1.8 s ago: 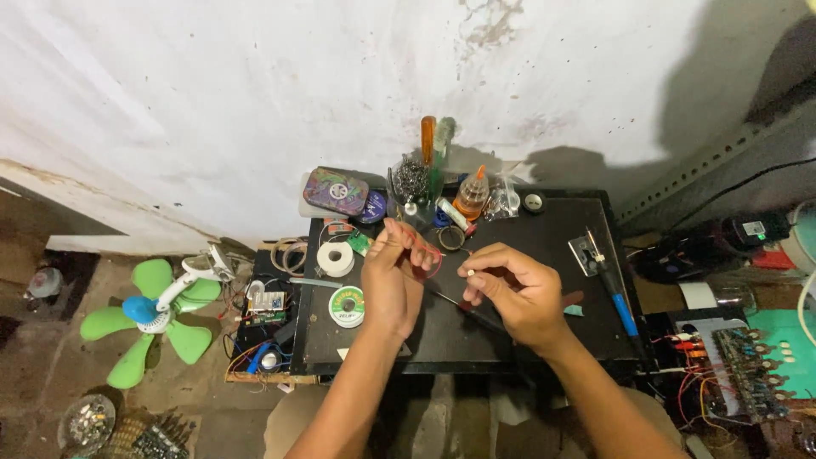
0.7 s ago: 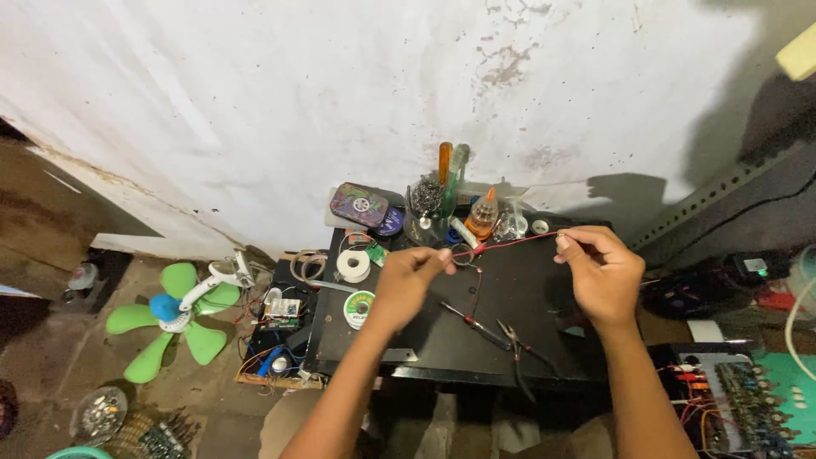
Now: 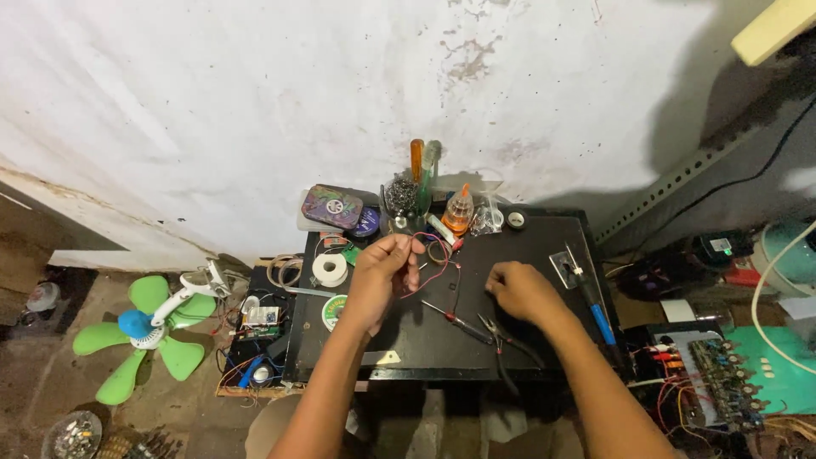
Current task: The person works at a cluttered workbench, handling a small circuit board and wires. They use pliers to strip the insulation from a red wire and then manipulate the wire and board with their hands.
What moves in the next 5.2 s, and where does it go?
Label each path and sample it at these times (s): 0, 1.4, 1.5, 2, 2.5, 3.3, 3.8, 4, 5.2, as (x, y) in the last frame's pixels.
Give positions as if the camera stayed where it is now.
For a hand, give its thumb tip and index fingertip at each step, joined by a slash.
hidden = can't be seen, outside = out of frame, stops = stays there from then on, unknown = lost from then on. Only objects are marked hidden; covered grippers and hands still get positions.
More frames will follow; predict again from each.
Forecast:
thin red wire: (436, 252) (392, 238) (403, 233) (400, 217) (444, 253) (438, 245) (439, 252) (455, 255) (470, 274)
left hand: (407, 236)/(422, 251) (381, 226)/(378, 229) (381, 225)/(379, 230) (378, 226)/(393, 232) (438, 249)/(448, 259) (392, 230)/(404, 224) (436, 245)/(435, 249) (446, 252)/(446, 249) (452, 268)/(447, 281)
right hand: (491, 286)/(491, 290) (443, 294)/(464, 305) (446, 285)/(463, 289) (457, 267)/(459, 260) (462, 266)/(464, 255) (485, 273)/(475, 280) (491, 254)/(485, 253) (464, 269)/(456, 269) (489, 282)/(481, 287)

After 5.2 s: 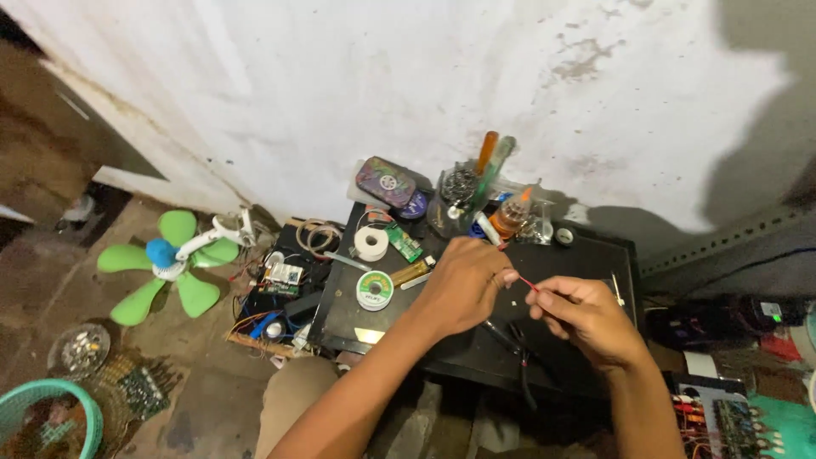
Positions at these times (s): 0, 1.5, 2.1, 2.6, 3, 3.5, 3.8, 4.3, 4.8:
thin red wire: (525, 282) (510, 298) (540, 263) (527, 273) (516, 290) (513, 318) (517, 306) (522, 300) (521, 288)
left hand: (514, 272)/(503, 284) (508, 262)/(497, 282) (523, 288)/(517, 311) (515, 289)/(514, 289) (516, 288)/(523, 288) (519, 312)/(525, 316) (519, 290)/(520, 291) (524, 288)/(522, 292) (517, 270)/(518, 277)
right hand: (539, 294)/(528, 298) (520, 312)/(517, 333) (538, 268)/(518, 269) (525, 279)/(515, 293) (522, 297)/(519, 321) (507, 328)/(514, 354) (521, 305)/(519, 330) (529, 298)/(522, 314) (533, 280)/(526, 280)

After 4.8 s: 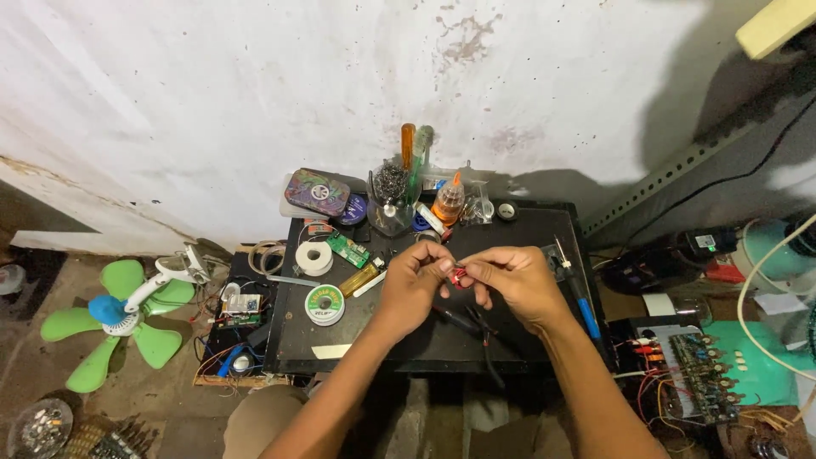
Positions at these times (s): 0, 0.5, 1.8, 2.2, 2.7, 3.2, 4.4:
right hand: (467, 264)/(462, 265) (455, 269)/(451, 256) (471, 247)/(464, 248) (466, 254)/(462, 256) (467, 264)/(460, 270) (467, 257)/(459, 260) (460, 258)/(453, 259)

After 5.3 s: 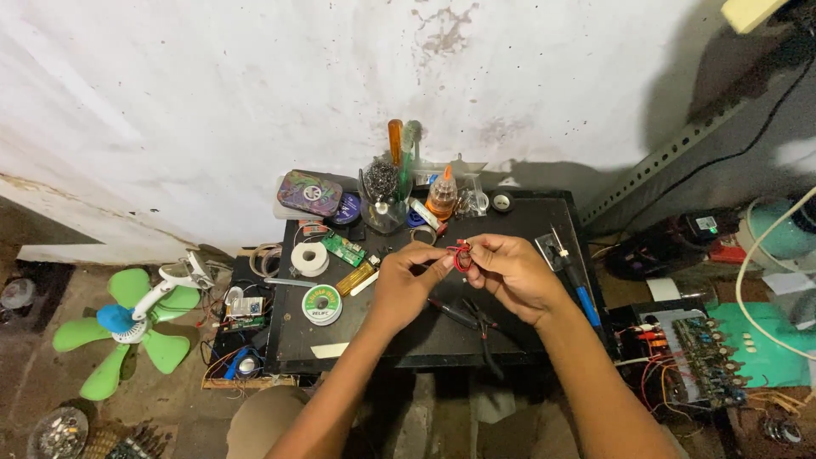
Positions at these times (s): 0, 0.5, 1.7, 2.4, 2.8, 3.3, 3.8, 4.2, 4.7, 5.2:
thin red wire: (462, 258) (454, 261) (449, 255) (449, 252) (447, 249) (434, 247) (457, 245) (456, 256) (442, 265) (418, 273)
left hand: (454, 256)/(455, 257) (443, 262)/(450, 257) (471, 270)/(465, 265) (456, 262)/(456, 264) (446, 259)/(445, 255) (430, 263)/(423, 237) (432, 276)/(432, 248) (379, 257)/(375, 226) (237, 228)/(233, 208) (179, 239)/(179, 226)
right hand: (471, 247)/(460, 251) (464, 249)/(456, 248) (462, 248)/(459, 247) (461, 249)/(457, 245) (458, 247)/(456, 244) (447, 249)/(445, 246) (468, 239)/(463, 234) (458, 247)/(456, 244) (445, 261)/(455, 247) (413, 260)/(417, 246)

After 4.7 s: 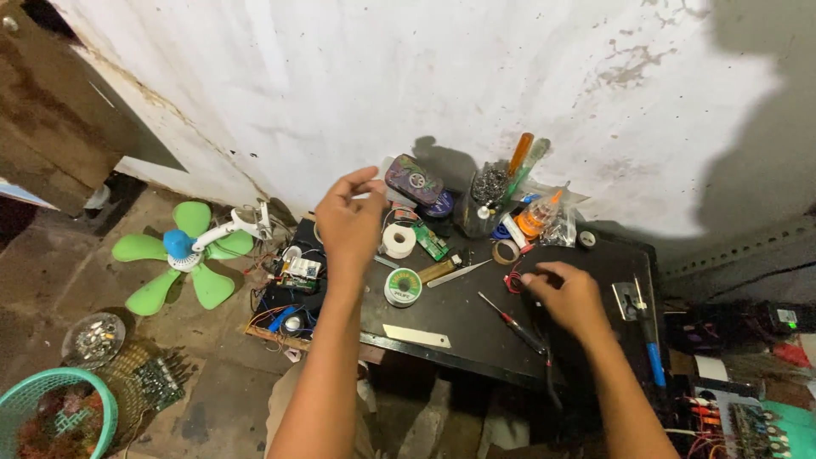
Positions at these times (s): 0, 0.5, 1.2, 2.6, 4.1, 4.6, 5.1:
thin red wire: (515, 282) (496, 283) hidden (512, 282) (512, 282) hidden hidden
purple patterned tin: (414, 180) (414, 180) (409, 178) (489, 341) stops
small green circuit board: (431, 241) (431, 241) (431, 241) (429, 238) (553, 260) (541, 250) (533, 245)
black-handled pliers: (549, 362) hidden hidden hidden (562, 364) (595, 293) (587, 288)
left hand: (380, 196)/(376, 176) (319, 191)/(316, 179) (324, 178)/(323, 168) (339, 179)/(334, 169) (560, 245)/(579, 250) (545, 237)/(557, 245) (528, 246)/(538, 256)
right hand: (525, 279)/(535, 269) (499, 270)/(505, 257) (407, 202)/(430, 175) (443, 243)/(446, 238) (552, 394)/(564, 361) (583, 304)/(595, 279) (585, 291)/(601, 275)

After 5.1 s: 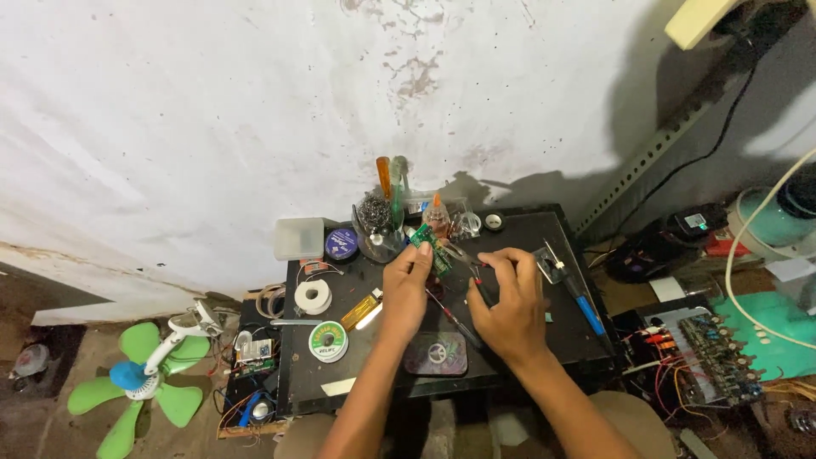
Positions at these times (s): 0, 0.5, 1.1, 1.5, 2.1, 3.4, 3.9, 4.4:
small green circuit board: (430, 249) (437, 252) (443, 265) (452, 269) (451, 271) (455, 276) (428, 261) (427, 272)
black-handled pliers: (478, 274) (476, 279) (479, 287) (482, 291) (480, 294) (481, 301) (495, 289) (501, 293)
left hand: (422, 253)/(437, 257) (430, 257)/(447, 269) (462, 275)/(448, 243) (467, 277)/(456, 244) (466, 284)/(453, 245) (462, 294)/(451, 254) (433, 272)/(437, 238) (424, 270)/(443, 253)
right hand: (476, 278)/(480, 258) (476, 280)/(476, 262) (472, 295)/(470, 270) (476, 298)/(471, 268) (478, 297)/(472, 287) (477, 313)/(469, 318) (489, 292)/(485, 276) (496, 302)/(501, 291)

